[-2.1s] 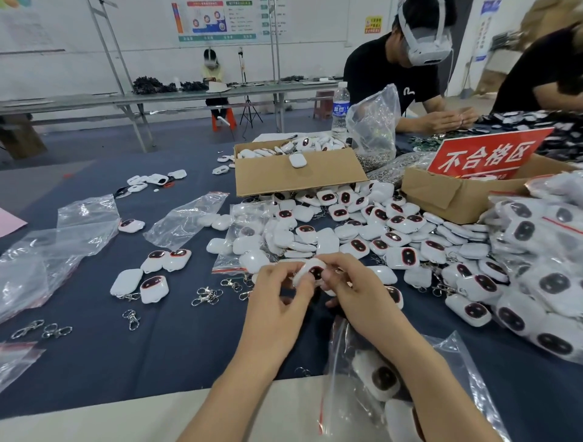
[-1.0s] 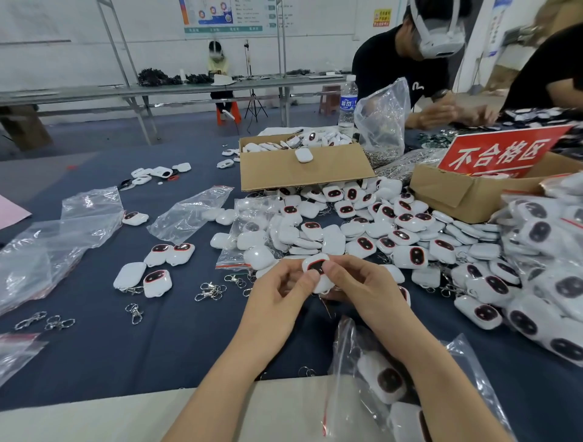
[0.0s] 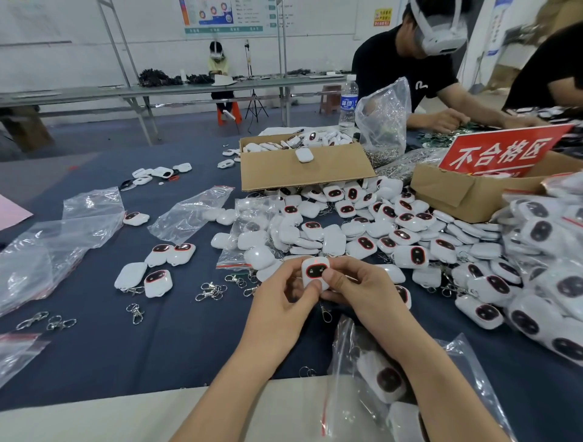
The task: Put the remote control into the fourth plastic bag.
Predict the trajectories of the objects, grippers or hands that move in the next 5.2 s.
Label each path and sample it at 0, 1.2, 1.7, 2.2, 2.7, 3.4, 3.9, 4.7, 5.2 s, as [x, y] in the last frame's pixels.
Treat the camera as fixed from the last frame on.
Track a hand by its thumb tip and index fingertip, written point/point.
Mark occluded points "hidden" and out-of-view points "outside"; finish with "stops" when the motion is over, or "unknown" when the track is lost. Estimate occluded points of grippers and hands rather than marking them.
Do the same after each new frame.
white keychain remote control: [315, 272] [317, 270] [315, 273] [316, 273] [311, 276] [337, 339] [375, 348] [388, 361] [388, 361]
clear zip bag with red seal: [394, 387] [394, 387] [394, 387] [394, 387] [394, 387] [390, 386] [393, 363] [377, 361] [377, 361]
left hand: [320, 282]/[323, 264] [316, 275]/[307, 246] [305, 271]/[314, 256] [302, 264]/[314, 261] [297, 271]/[314, 277] [322, 333]/[330, 318] [344, 316]/[348, 340] [310, 276]/[311, 258] [316, 276]/[322, 270]
right hand: [321, 268]/[315, 267] [316, 275]/[312, 253] [325, 268]/[312, 256] [326, 267]/[313, 263] [320, 267]/[315, 270] [338, 305]/[329, 290] [334, 279]/[333, 274] [345, 252]/[336, 247] [326, 282]/[324, 266]

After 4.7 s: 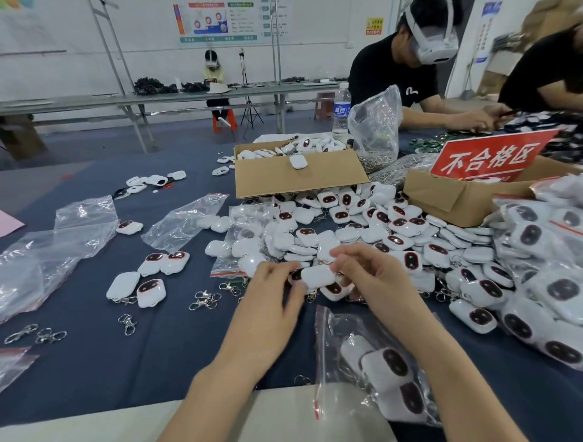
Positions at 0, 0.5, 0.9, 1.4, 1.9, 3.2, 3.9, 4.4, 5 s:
white keychain remote control: [318, 276] [322, 282] [311, 271] [305, 273] [310, 273] [310, 272] [315, 266] [309, 266] [310, 269]
left hand: [304, 283]/[305, 265] [310, 283]/[316, 277] [307, 269]/[311, 263] [299, 267]/[307, 264] [304, 269]/[311, 262] [312, 279]/[318, 259] [305, 274]/[304, 270] [315, 274]/[311, 250] [297, 275]/[310, 260]
right hand: [339, 258]/[330, 253] [321, 289]/[318, 273] [324, 263]/[316, 261] [309, 266]/[305, 263] [315, 261]/[306, 265] [318, 264]/[312, 265] [314, 272]/[313, 257] [318, 274]/[318, 264] [322, 269]/[320, 262]

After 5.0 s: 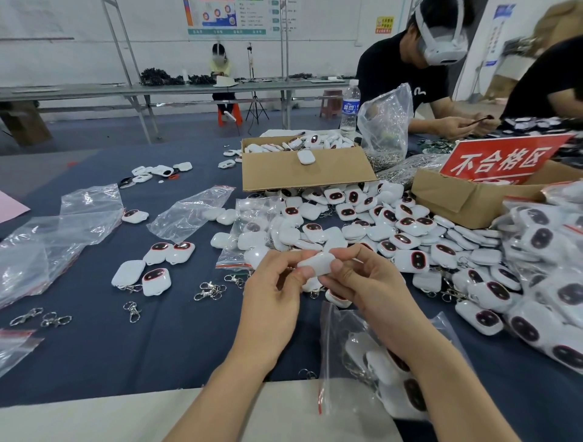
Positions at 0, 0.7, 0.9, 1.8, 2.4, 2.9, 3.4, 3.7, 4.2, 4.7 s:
white keychain remote control: [317, 264] [319, 264] [324, 268] [350, 322] [379, 325] stops
left hand: [304, 269]/[319, 254] [307, 260]/[322, 265] [316, 265]/[325, 261] [334, 317]/[337, 316] [281, 264]/[298, 263] [318, 286]/[306, 277] [315, 266]/[329, 258] [312, 266]/[322, 263] [313, 268]/[320, 269] [318, 279]/[322, 262]
right hand: [329, 264]/[329, 257] [331, 260]/[320, 255] [333, 254]/[327, 252] [332, 293]/[325, 285] [360, 256]/[353, 253] [362, 268]/[355, 265] [331, 254]/[316, 252] [319, 264]/[311, 255] [324, 262]/[314, 257] [323, 263]/[317, 257]

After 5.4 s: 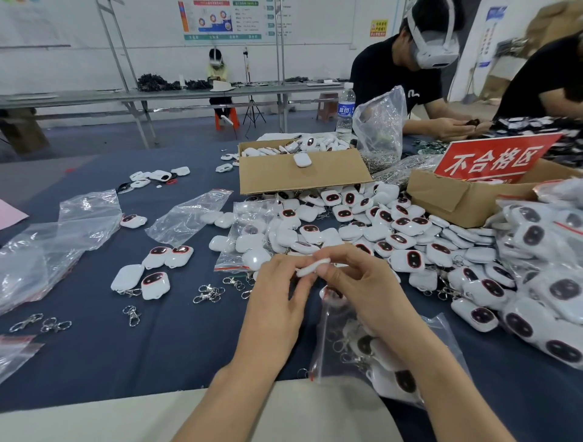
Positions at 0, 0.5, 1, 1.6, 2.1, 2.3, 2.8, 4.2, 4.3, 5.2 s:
white keychain remote control: [312, 267] [313, 266] [315, 275] [290, 273] [319, 339] [324, 343] [352, 364] stops
white keychain remote control: hidden hidden hidden hidden hidden hidden hidden [359, 250] [366, 240] [315, 265]
left hand: [315, 271]/[319, 258] [315, 268]/[311, 250] [301, 273]/[312, 262] [282, 261]/[292, 269] [309, 325]/[322, 321] [313, 326]/[319, 322] [335, 333]/[330, 340] [296, 268]/[306, 261] [295, 266]/[306, 262] [308, 265]/[314, 267]
right hand: [317, 265]/[313, 252] [321, 278]/[317, 259] [327, 269]/[331, 261] [374, 234]/[360, 231] [321, 295]/[312, 281] [334, 298]/[312, 293] [351, 263]/[338, 259] [366, 257]/[354, 226] [374, 246]/[368, 214] [321, 264]/[317, 244]

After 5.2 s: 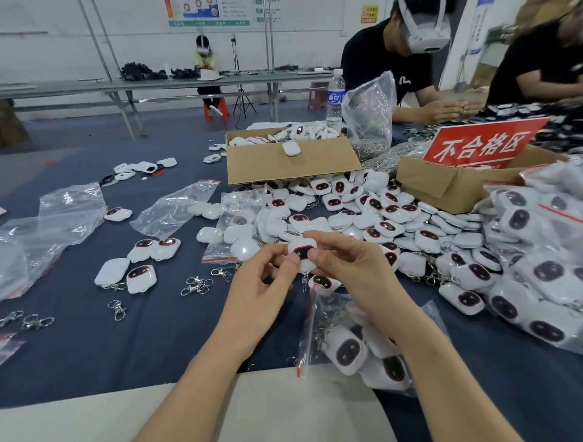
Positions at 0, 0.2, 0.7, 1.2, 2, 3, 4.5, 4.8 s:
white keychain remote control: [302, 253] [300, 260] [299, 263] [301, 265] [301, 265] [300, 253] [277, 287] [303, 310]
left hand: [296, 254]/[302, 255] [295, 256]/[304, 258] [294, 258]/[302, 262] [296, 259]/[307, 261] [304, 271]/[309, 254] [306, 263]/[300, 241] [270, 274]/[282, 278] [294, 299]/[298, 296]
right hand: [308, 252]/[304, 232] [306, 254]/[301, 236] [305, 255]/[298, 243] [307, 256]/[300, 246] [307, 256]/[302, 249] [304, 262]/[306, 253] [327, 245]/[317, 245] [314, 283]/[306, 276]

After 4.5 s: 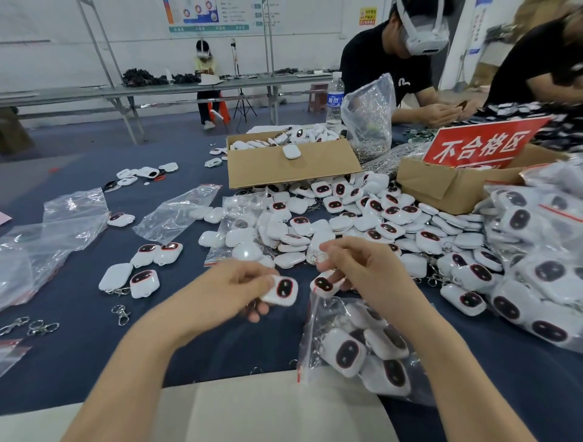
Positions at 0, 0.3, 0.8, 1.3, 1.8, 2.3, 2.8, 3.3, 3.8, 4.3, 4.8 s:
white keychain remote control: [279, 290] [305, 313] [333, 314] [324, 312] [320, 311] [332, 306] [345, 303] [353, 305] stops
white keychain remote control: hidden hidden hidden hidden [376, 260] [381, 255] [382, 244] [366, 243] [327, 264] [311, 260] [310, 262]
left hand: [271, 277]/[284, 281] [295, 302]/[299, 299] [318, 303]/[315, 290] [295, 285]/[300, 285] [302, 284]/[301, 288] [328, 296]/[317, 285] [318, 306]/[324, 283] [290, 275]/[305, 268] [337, 257]/[335, 242] [308, 254]/[316, 249] [304, 257]/[311, 256]
right hand: [328, 247]/[318, 248] [316, 286]/[307, 278] [324, 281]/[309, 265] [355, 242]/[341, 231] [367, 258]/[361, 241] [377, 254]/[366, 233] [387, 244]/[376, 216] [371, 239]/[364, 212] [342, 253]/[333, 219] [320, 257]/[310, 249] [317, 256]/[306, 249]

